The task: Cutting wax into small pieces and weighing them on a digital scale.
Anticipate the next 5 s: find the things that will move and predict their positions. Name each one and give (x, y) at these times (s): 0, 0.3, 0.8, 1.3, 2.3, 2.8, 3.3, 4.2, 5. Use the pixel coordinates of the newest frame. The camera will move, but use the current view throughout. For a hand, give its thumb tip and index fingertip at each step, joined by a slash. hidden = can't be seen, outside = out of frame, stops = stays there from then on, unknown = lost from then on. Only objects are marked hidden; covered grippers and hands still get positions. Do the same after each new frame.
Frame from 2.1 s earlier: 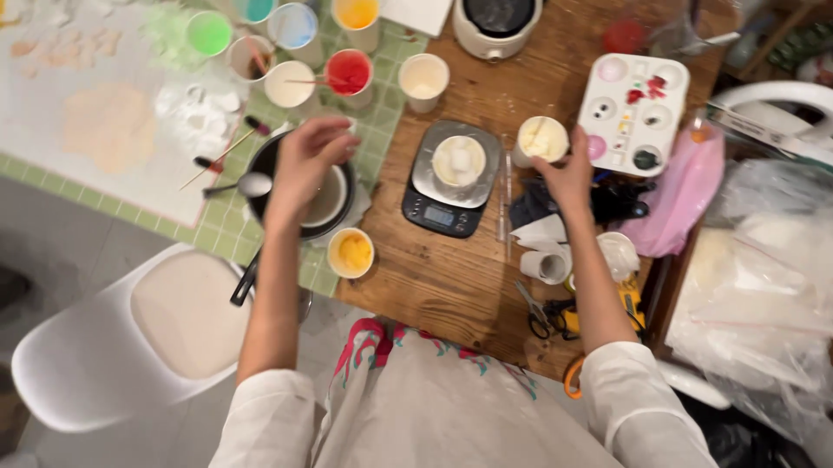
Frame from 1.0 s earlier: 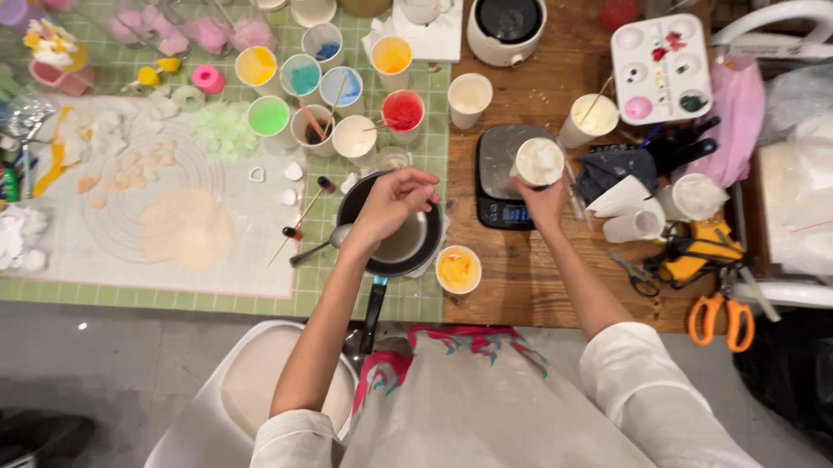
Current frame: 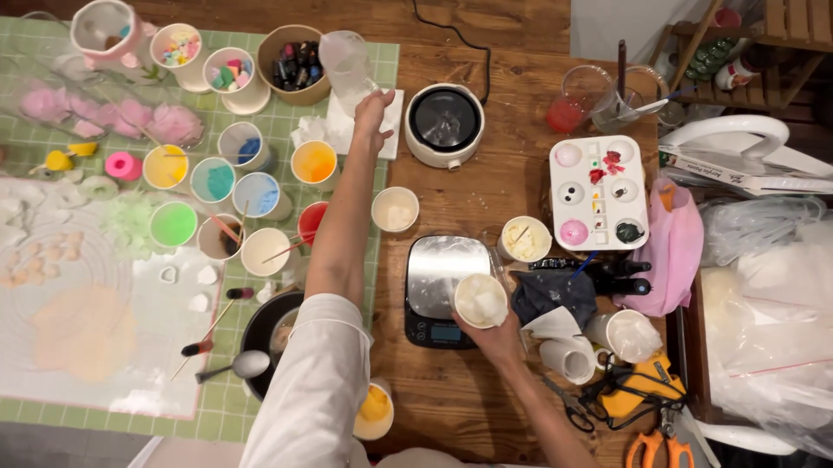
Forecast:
white paper cup of wax pieces: (480, 303) (479, 305) (501, 319) (510, 359) (479, 345) (468, 336) (468, 335) (492, 351) (504, 368)
clear plastic measuring jug: (349, 69) (347, 72) (381, 184) (425, 311) (442, 311) (443, 310) (440, 307) (440, 303) (431, 324)
left hand: (391, 92)/(378, 91) (361, 86)/(370, 97) (356, 231)/(358, 245) (402, 327)/(402, 334) (427, 324)/(430, 326) (428, 323)/(431, 324) (424, 319)/(425, 325) (412, 318)/(416, 320) (399, 326)/(391, 291)
right hand: (455, 315)/(483, 283) (455, 322)/(475, 291) (475, 324)/(492, 298) (486, 340)/(518, 305) (504, 340)/(514, 289) (509, 322)/(490, 277) (506, 321)/(496, 277) (477, 344)/(515, 305) (478, 358)/(518, 328)

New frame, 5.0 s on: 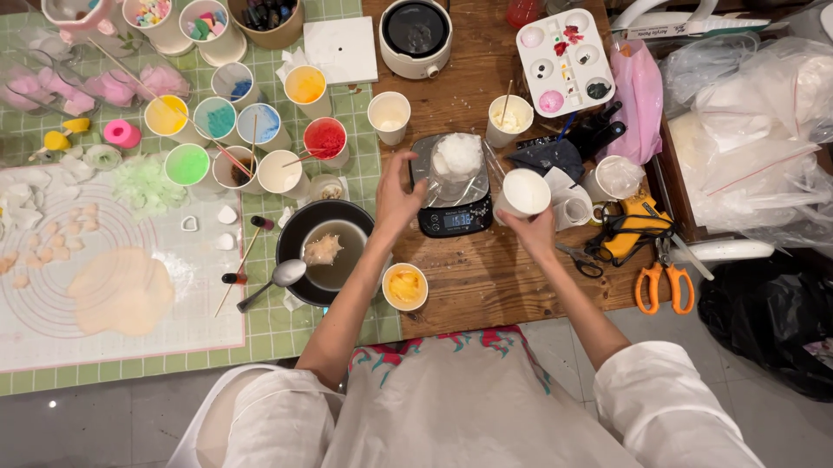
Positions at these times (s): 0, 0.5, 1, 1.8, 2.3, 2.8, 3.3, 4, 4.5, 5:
white paper cup of wax pieces: (523, 195) (518, 201) (523, 174) (533, 153) (494, 127) (478, 133) (471, 138) (467, 144) (463, 135) (470, 132)
left hand: (426, 187)/(413, 159) (433, 163)/(441, 157) (451, 146)/(469, 130) (459, 170)/(474, 164) (442, 131)/(437, 139) (434, 155)/(437, 143) (443, 143)/(445, 148) (443, 152)/(444, 101) (462, 166)/(441, 121) (464, 170)/(442, 127)
right hand: (497, 214)/(528, 185) (494, 220)/(523, 191) (497, 195)/(530, 160) (507, 175)/(539, 139) (496, 161)/(510, 99) (494, 156)/(478, 105) (494, 158)/(464, 111) (497, 157)/(459, 115) (484, 152)/(471, 82) (460, 151)/(475, 121)

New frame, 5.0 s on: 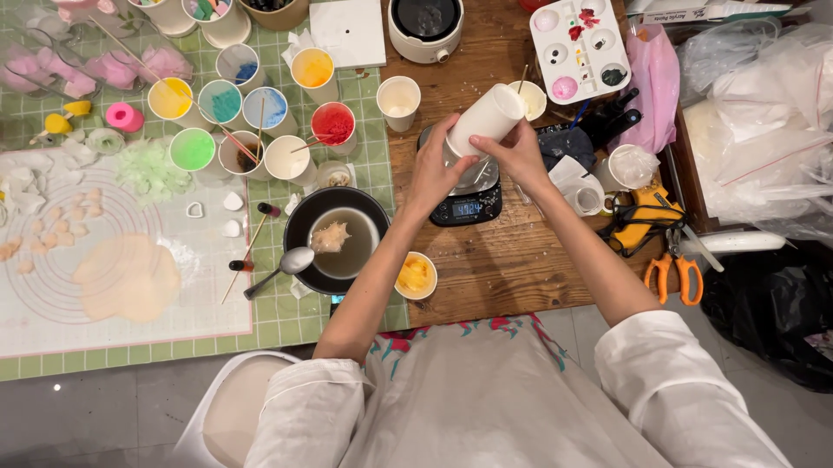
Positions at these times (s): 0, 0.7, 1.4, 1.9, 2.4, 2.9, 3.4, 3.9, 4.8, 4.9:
clear plastic measuring jug: (471, 170) (486, 171) (489, 170) (490, 168) (487, 168) (486, 168) (484, 166) (484, 165) (479, 169) (478, 169)
left hand: (478, 160)/(456, 115) (501, 151)/(473, 99) (500, 154)/(477, 101) (498, 155)/(476, 100) (497, 151)/(473, 96) (497, 150)/(471, 98) (495, 150)/(470, 96) (504, 151)/(479, 92) (498, 153)/(466, 90) (498, 153)/(475, 92)
right hand: (475, 140)/(491, 109) (479, 149)/(505, 100) (497, 127)/(511, 78) (489, 140)/(493, 98) (491, 137)/(503, 95) (486, 137)/(497, 90) (487, 135)/(509, 98) (485, 128)/(509, 93) (484, 125)/(510, 100) (485, 126)/(511, 102)

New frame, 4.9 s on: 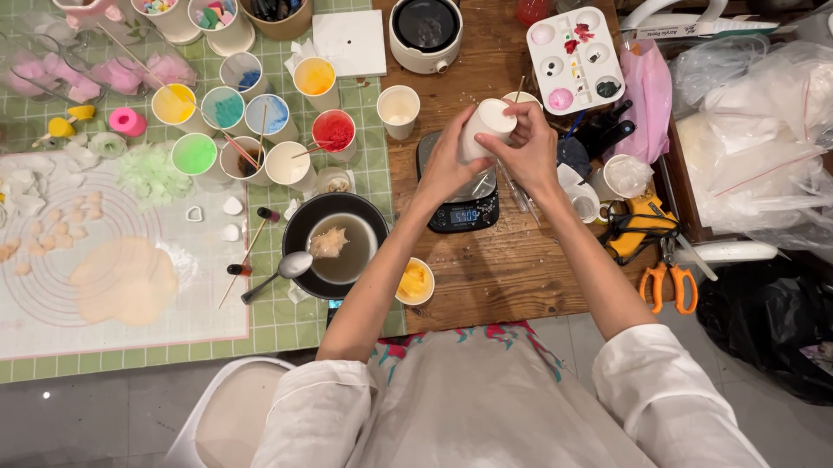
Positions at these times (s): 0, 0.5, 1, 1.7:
white paper cup of wax pieces: (488, 127) (486, 120) (502, 113) (448, 117)
clear plastic measuring jug: (474, 179) (460, 169) stops
left hand: (493, 163)/(470, 103) (488, 153)/(476, 89) (490, 93)/(490, 69) (427, 94)/(431, 91)
right hand: (480, 137)/(505, 113) (483, 131)/(510, 111) (550, 107)/(522, 107) (492, 115)/(465, 130)

